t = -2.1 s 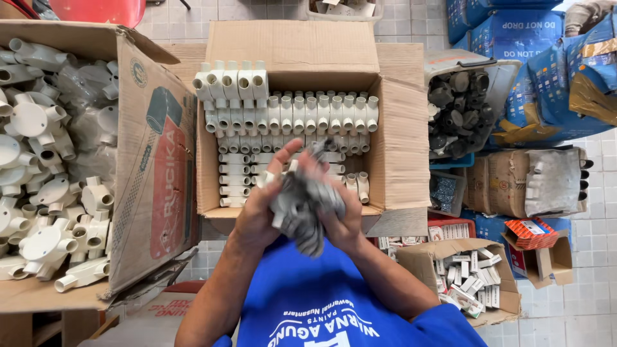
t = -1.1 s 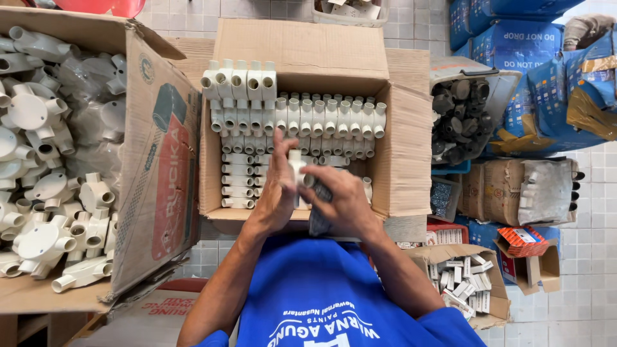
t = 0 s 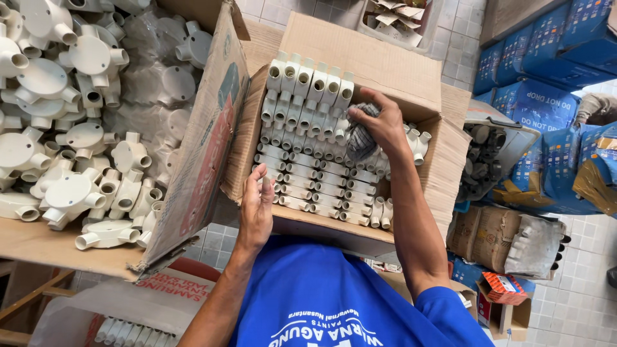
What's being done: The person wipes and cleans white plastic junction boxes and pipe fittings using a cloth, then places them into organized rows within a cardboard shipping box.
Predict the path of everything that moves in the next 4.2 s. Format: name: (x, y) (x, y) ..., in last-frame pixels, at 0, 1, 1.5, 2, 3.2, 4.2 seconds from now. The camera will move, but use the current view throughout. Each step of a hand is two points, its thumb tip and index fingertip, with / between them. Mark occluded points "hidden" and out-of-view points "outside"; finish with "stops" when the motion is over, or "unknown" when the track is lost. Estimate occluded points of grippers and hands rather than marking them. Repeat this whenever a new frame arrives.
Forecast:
gray checked cloth: (362, 135) (364, 210) (334, 200) (366, 243) (388, 176) (356, 134)
white plastic junction box: (93, 56) (98, 54) (307, 204) (345, 222) (391, 135) (358, 94)
left hand: (269, 189)/(267, 171) (129, 64)/(71, 39) (293, 224)/(311, 179) (331, 215)/(333, 187) (327, 150)/(331, 154) (296, 169)/(298, 171)
right hand: (343, 119)/(357, 96) (362, 196)/(363, 182) (300, 241)/(342, 176) (368, 290)/(357, 205) (387, 159)/(397, 145) (344, 115)/(363, 80)

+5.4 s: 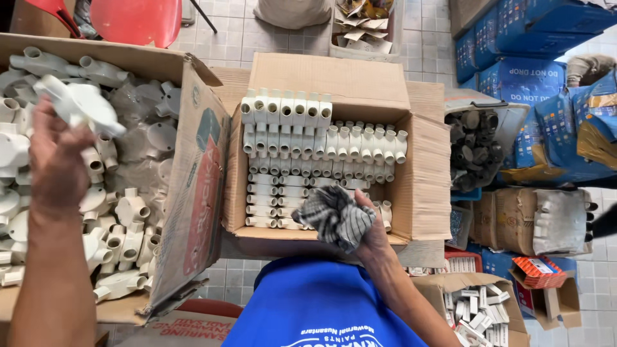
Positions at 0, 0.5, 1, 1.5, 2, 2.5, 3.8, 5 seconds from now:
gray checked cloth: (335, 217) (326, 201) (355, 246) (395, 245) (402, 263) (351, 256) (341, 154) (291, 254)
white plastic junction box: (85, 106) (301, 208) (352, 233) (360, 228) (368, 255) (331, 198) (337, 114) (341, 113)
left hand: (84, 132)/(59, 97) (278, 220)/(297, 202) (340, 218)/(359, 231) (337, 206)/(360, 219) (361, 217)/(374, 270) (305, 170)/(330, 178) (285, 205)/(286, 208) (286, 257)/(287, 263)
right hand: (357, 196)/(330, 195) (325, 194)/(332, 168) (330, 290)/(355, 219) (393, 277)/(409, 204) (399, 247)/(392, 223) (357, 239)/(346, 227) (339, 140)/(349, 108) (302, 229)/(288, 220)

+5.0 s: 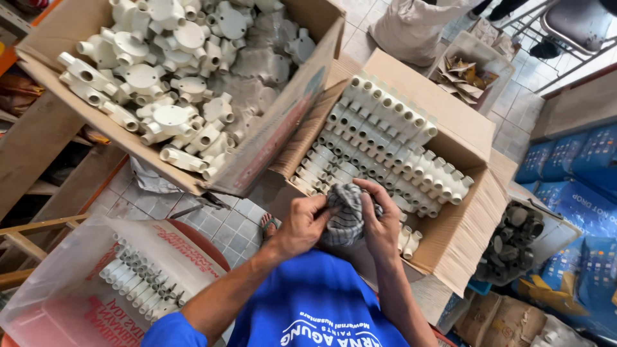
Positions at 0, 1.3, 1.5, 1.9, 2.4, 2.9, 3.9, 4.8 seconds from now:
gray checked cloth: (344, 214) (344, 162) (362, 180) (406, 213) (426, 242) (442, 222) (436, 164) (415, 209)
white plastic junction box: (170, 119) (287, 170) (321, 185) (372, 201) (424, 227) (441, 199) (441, 138) (443, 139)
white plastic junction box: (189, 135) (189, 135) (189, 135) (189, 135) (189, 135) (189, 135) (189, 135) (161, 100)
left hand: (338, 214)/(336, 220) (285, 205)/(293, 153) (316, 199)/(329, 209) (358, 190)/(372, 206) (422, 232)/(417, 221) (433, 219)/(428, 200) (370, 200)/(355, 178) (183, 137)/(174, 110)
right hand: (366, 199)/(357, 185) (338, 169)/(347, 169) (314, 211)/(355, 181) (370, 242)/(412, 223) (438, 247)/(423, 246) (432, 214)/(446, 207) (431, 150)/(446, 134) (447, 195)/(444, 198)

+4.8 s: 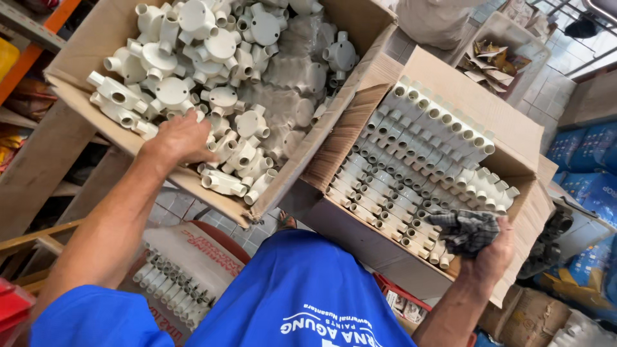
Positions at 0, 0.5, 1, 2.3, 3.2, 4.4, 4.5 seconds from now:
gray checked cloth: (466, 231) (394, 225) (367, 204) (471, 249) (477, 244) (510, 225) (517, 203)
white plastic junction box: (196, 123) (191, 121) (345, 199) (439, 226) (447, 230) (530, 200) (538, 182)
left hand: (221, 163)/(209, 132) (189, 153)/(197, 139) (329, 239)/(344, 206) (421, 203)/(429, 231) (446, 223)/(439, 244) (419, 211)/(414, 214) (404, 211)/(401, 213)
right hand: (504, 221)/(499, 222) (420, 214)/(417, 213) (331, 226)/(380, 187) (457, 252)/(488, 235) (465, 246)/(489, 238) (503, 218)/(522, 216) (512, 196)/(530, 193)

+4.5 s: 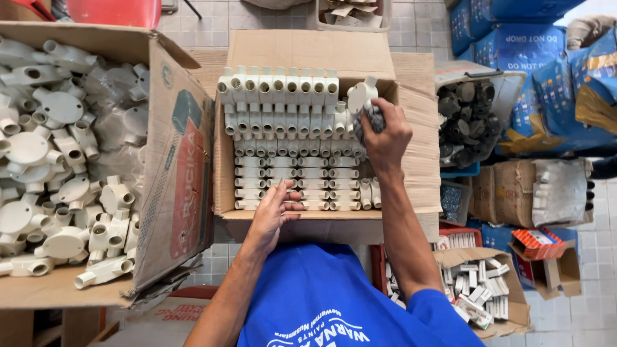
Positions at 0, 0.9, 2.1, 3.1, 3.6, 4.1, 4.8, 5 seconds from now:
gray checked cloth: (369, 122) (361, 126) (350, 139) (242, 214) (269, 192) (304, 224) (307, 211) (305, 222)
white plastic junction box: (362, 97) (348, 89) stops
white plastic junction box: (104, 272) (104, 272) (104, 272) (83, 215) (226, 222) (266, 247) (276, 224) (278, 224)
left hand: (283, 189)/(293, 189) (252, 211)/(263, 210) (139, 249)/(139, 232) (77, 230)/(79, 209) (239, 238)/(219, 210) (279, 260)/(274, 207) (298, 241)/(292, 196) (294, 227)/(292, 196)
right hand: (363, 119)/(372, 108) (354, 119)/(361, 86) (346, 124)/(355, 103) (256, 215)/(251, 177) (274, 176)/(271, 194) (287, 207)/(286, 223) (303, 205)/(302, 211) (308, 212)/(297, 214)

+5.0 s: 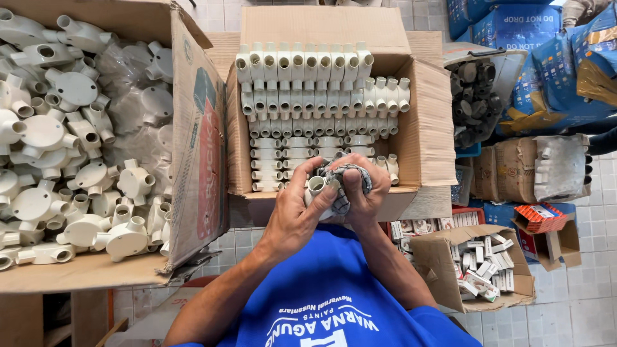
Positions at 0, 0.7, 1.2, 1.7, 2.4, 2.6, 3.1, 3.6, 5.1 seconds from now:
gray checked cloth: (345, 187) (352, 176) (378, 175) (377, 181) (365, 173) (371, 163) (412, 183) (419, 159) (353, 151)
white plastic junction box: (319, 190) (323, 199) (339, 186) (341, 180) (341, 177) (342, 166) (362, 133) (407, 123) (364, 62)
left hand: (334, 193)/(323, 168) (307, 192)/(327, 172) (335, 206)/(321, 171) (349, 212)/(308, 158) (321, 183)/(357, 165) (315, 168)/(356, 163) (359, 149)/(356, 143) (401, 139)/(385, 125) (141, 222)/(121, 218)
right hand: (351, 176)/(334, 182) (346, 171)/(348, 167) (384, 172)/(370, 162) (374, 182)/(374, 167) (362, 185)/(367, 156) (364, 174)/(372, 154) (408, 189)/(406, 172) (407, 160)/(418, 128) (341, 148)/(336, 133)

